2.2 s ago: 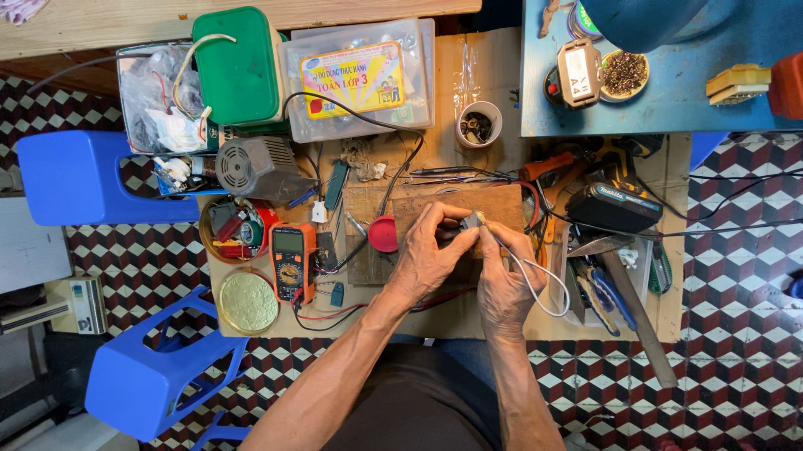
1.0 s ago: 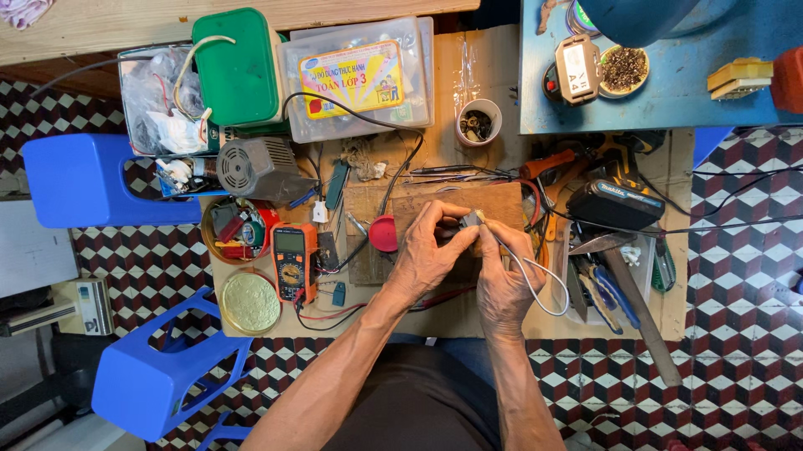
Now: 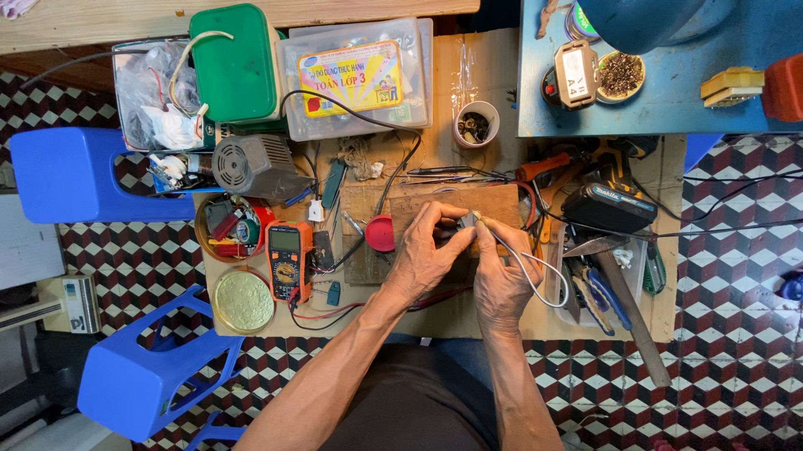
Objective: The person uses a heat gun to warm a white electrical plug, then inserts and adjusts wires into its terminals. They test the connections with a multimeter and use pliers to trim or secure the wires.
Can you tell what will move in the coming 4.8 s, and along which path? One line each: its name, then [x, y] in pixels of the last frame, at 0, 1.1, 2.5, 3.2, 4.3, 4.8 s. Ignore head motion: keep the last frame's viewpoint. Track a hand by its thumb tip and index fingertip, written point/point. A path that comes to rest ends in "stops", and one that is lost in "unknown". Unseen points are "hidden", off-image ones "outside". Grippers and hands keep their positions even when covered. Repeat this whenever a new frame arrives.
white electrical plug adapter: [468, 219] [474, 209] [469, 194] [433, 185] [471, 164] [462, 166]
looped white wire: [543, 274] [573, 265] hidden hidden [622, 215] [598, 214]
left hand: [471, 232]/[461, 217] [473, 228]/[474, 184] [446, 200]/[453, 184] [407, 183]/[427, 180] [445, 164]/[460, 160] [435, 154]/[468, 157]
right hand: [479, 228]/[483, 221] [510, 225]/[511, 218] [499, 229]/[500, 224] [466, 205]/[472, 196] [534, 208]/[531, 198] [525, 217]/[518, 215]

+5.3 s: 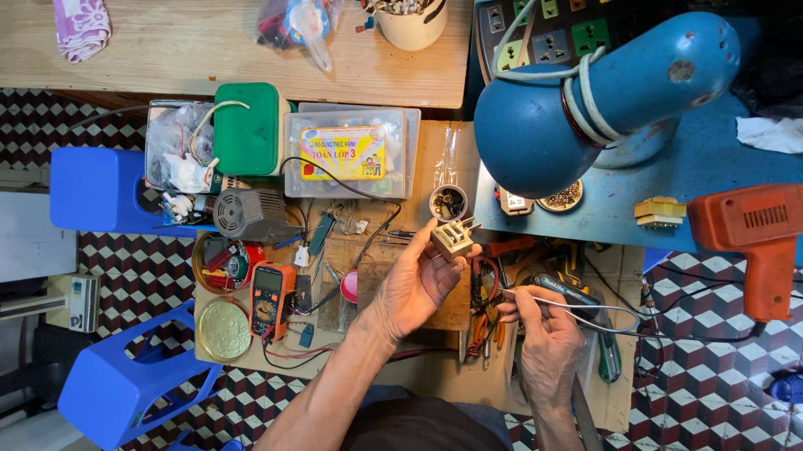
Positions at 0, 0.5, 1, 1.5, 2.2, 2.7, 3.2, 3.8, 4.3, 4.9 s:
white electrical plug adapter: [452, 239] [455, 243] [457, 242] [457, 244] [445, 220] [446, 219] [444, 223] [445, 232] [440, 241] [436, 232]
looped white wire: [592, 314] [591, 312] [587, 308] [585, 308] [578, 305] [576, 302] [571, 301] [579, 297] stops
left hand: [426, 223]/[458, 230] [426, 225]/[460, 235] [430, 226]/[462, 231] [433, 230]/[463, 224] [423, 215]/[444, 210] [425, 213]/[449, 208] [422, 216]/[452, 213] [428, 217]/[458, 210] [422, 208]/[462, 221] [430, 194]/[462, 228]

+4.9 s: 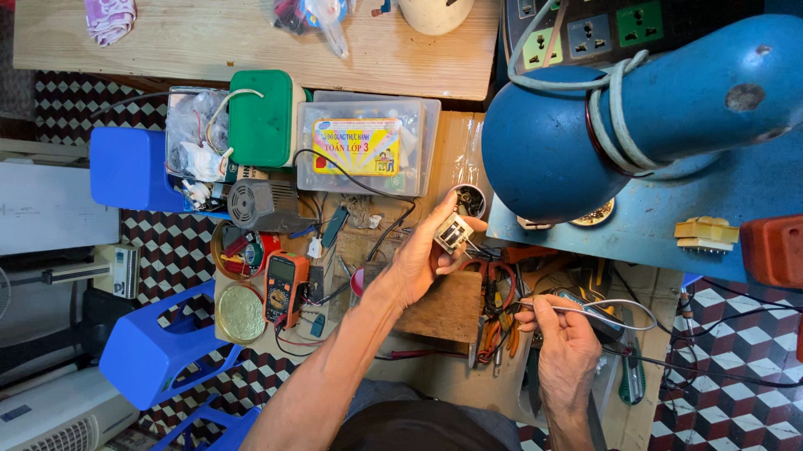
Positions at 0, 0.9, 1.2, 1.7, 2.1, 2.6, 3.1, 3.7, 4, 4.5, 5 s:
white electrical plug adapter: [453, 233] [444, 240] [445, 243] [462, 242] [469, 233] [452, 241] [433, 253] [363, 312] [335, 299] [303, 320] [303, 320]
looped white wire: [610, 312] [608, 311] [608, 311] [612, 315] [642, 316] [610, 321] [569, 314] [492, 333] [457, 342] [402, 355] [402, 355]
orange multimeter: [284, 288] [284, 288] [284, 288] [284, 288] [284, 288] [284, 288] [284, 288] [284, 288] [284, 288] [294, 270] [307, 264]
left hand: [448, 193]/[482, 230] [447, 212]/[468, 246] [449, 214]/[467, 250] [454, 198]/[481, 254] [456, 191]/[493, 245] [443, 192]/[482, 251] [439, 193]/[476, 247] [448, 272]/[438, 266] [454, 250]/[445, 251] [295, 278]/[294, 280] [313, 271]/[306, 270]
right hand: [543, 304]/[536, 296] [541, 305]/[535, 298] [541, 304]/[536, 296] [541, 305]/[537, 298] [549, 287]/[545, 278] [532, 283]/[526, 272] [515, 315]/[509, 326] [518, 310]/[536, 284] [516, 308]/[542, 283] [544, 329]/[577, 301] [475, 360]/[497, 333]

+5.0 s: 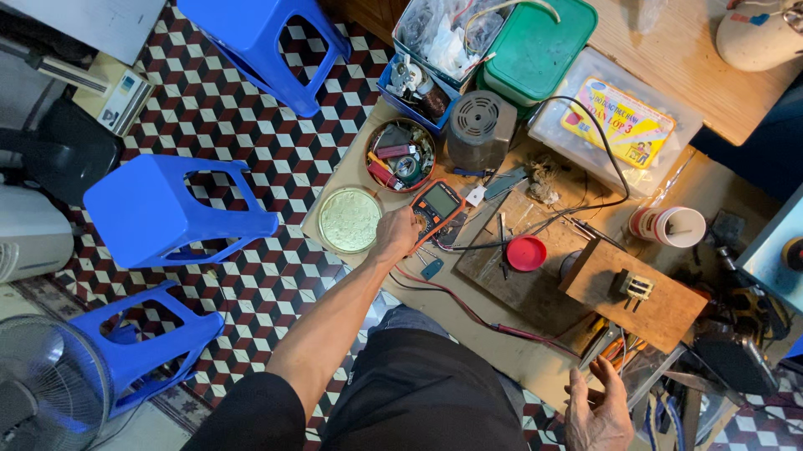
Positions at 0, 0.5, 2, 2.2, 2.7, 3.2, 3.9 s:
orange multimeter: [429, 214] [436, 217] [440, 235] [441, 235] [441, 235] [450, 237] [514, 232]
left hand: [427, 222]/[417, 218] [424, 231]/[431, 220] [449, 238]/[438, 248] [449, 240]/[437, 245] [438, 241]/[420, 223] [453, 256]/[432, 217] [501, 265]/[500, 234]
right hand: [575, 374]/[602, 360] [550, 398]/[583, 383] [445, 417]/[465, 411] [447, 417]/[468, 409] [443, 426]/[464, 420] [443, 415]/[466, 405] [451, 311]/[513, 288]

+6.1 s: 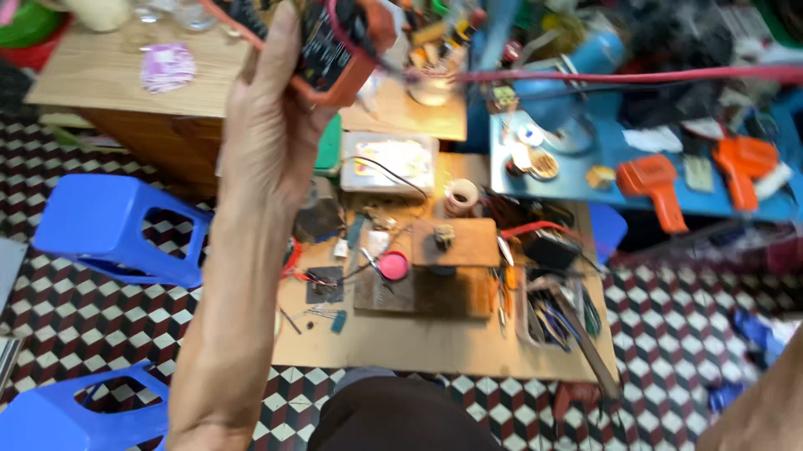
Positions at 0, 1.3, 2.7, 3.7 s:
orange multimeter: [314, 31] [374, 159] [373, 151] [373, 151]
red multimeter probe: hidden hidden [585, 303] [503, 255]
black multimeter probe: hidden hidden [574, 306] [391, 273]
left hand: [281, 19]/[311, 4] [390, 174]/[368, 164] [434, 367]/[445, 346] [402, 262]/[402, 259]
right hand: [801, 178]/[780, 160] [426, 370]/[444, 365] [566, 319]/[543, 314] [514, 275]/[499, 261]

